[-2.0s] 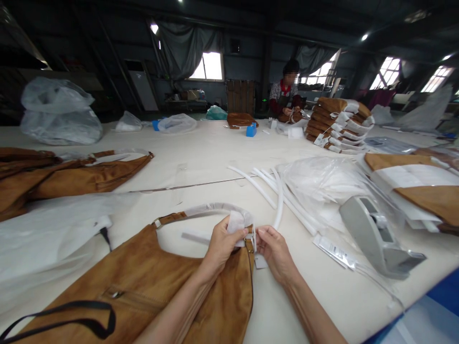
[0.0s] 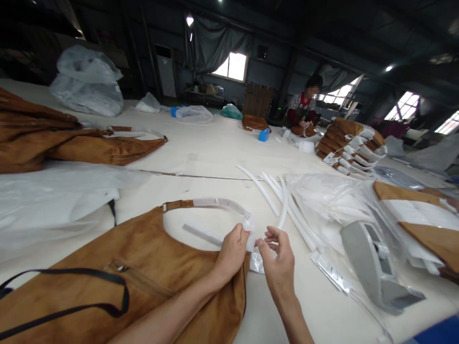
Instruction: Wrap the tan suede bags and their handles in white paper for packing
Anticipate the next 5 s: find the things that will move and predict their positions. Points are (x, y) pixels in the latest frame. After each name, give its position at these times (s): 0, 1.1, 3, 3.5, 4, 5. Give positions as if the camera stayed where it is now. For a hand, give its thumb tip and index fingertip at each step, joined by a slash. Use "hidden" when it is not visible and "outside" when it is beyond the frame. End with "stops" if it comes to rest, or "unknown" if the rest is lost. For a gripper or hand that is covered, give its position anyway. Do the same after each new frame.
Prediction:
tan suede bag with zip pocket: (140, 277) (131, 282) (216, 264) (201, 270) (158, 273) (156, 271)
small white wrapping sheet: (249, 239) (252, 238) (266, 239) (266, 239) (267, 243) (260, 242)
piece of clear tape: hidden hidden (414, 281) (409, 328) (275, 246) (263, 245)
left hand: (247, 229)/(244, 239) (251, 231)/(253, 230) (273, 240)/(265, 244) (272, 240)/(263, 245) (267, 241)/(263, 250) (264, 240)/(264, 249)
right hand: (259, 240)/(262, 229) (254, 226)/(253, 231) (428, 271)/(430, 284) (410, 308)/(429, 334) (281, 247)/(284, 257) (267, 248)/(270, 247)

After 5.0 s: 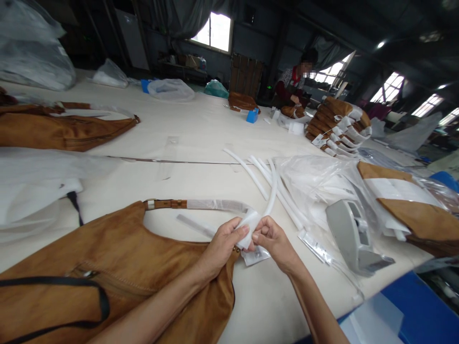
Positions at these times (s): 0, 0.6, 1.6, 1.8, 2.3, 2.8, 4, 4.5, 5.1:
tan suede bag with zip pocket: (125, 272) (113, 276) (77, 335) outside (91, 343) (139, 290) (174, 277) outside outside
small white wrapping sheet: (247, 229) (248, 226) (250, 233) (252, 235) stops
small white wrapping sheet: hidden hidden hidden hidden hidden hidden (355, 185) (252, 250) (201, 247)
left hand: (252, 227)/(252, 235) (250, 222)/(256, 225) (247, 239)/(250, 218) (196, 190)/(196, 185) unknown
right hand: (254, 235)/(258, 233) (245, 228)/(256, 225) (251, 227)/(247, 228) (252, 226)/(249, 229) (214, 326)/(220, 270) (209, 329)/(210, 281) (371, 203)/(378, 206) (262, 221)/(264, 214) (195, 222)/(201, 224)

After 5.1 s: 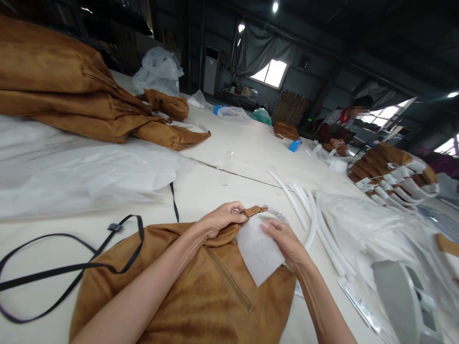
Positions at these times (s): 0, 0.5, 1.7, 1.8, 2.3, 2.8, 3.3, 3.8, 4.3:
tan suede bag with zip pocket: (190, 287) (189, 292) (194, 284) (193, 285) (190, 288) (191, 283) (195, 277) (194, 277) (197, 279)
small white wrapping sheet: (260, 248) (265, 242) (251, 220) (251, 221) (248, 215) (252, 217) (252, 218) (254, 227) (254, 230)
left hand: (251, 220)/(244, 217) (250, 221)/(248, 219) (251, 221)/(253, 215) (251, 222)/(254, 214) (251, 223)/(252, 221) (251, 218)/(254, 222) (253, 230)/(254, 226) (250, 228)/(252, 226) (255, 225)/(247, 227)
right hand: (262, 226)/(259, 229) (269, 239)/(279, 241) (258, 230)/(262, 216) (259, 238)/(265, 216) (251, 222)/(252, 223) (254, 220)/(261, 227) (257, 226)/(254, 212) (260, 227)/(257, 227) (264, 231)/(257, 234)

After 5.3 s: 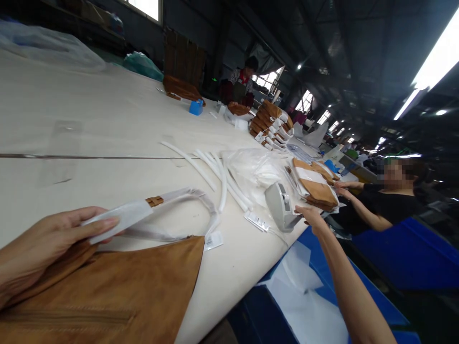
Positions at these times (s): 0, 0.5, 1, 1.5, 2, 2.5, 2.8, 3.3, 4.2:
tan suede bag with zip pocket: (108, 291) (107, 296) (106, 301) outside outside outside outside outside outside
small white wrapping sheet: (120, 219) (119, 220) (117, 221) (111, 225) (108, 227) (94, 227) (94, 223) (106, 226) (70, 207)
piece of clear tape: (292, 212) (300, 217) (289, 246) (127, 228) (108, 231) (99, 232) (104, 227) hidden hidden
right hand: (296, 203)/(296, 202) (301, 209)/(304, 214) (292, 226)/(294, 239) (134, 219)/(145, 229) (107, 232)/(124, 245) (95, 236)/(105, 240) (96, 228)/(101, 231) (100, 225)/(113, 232) unknown

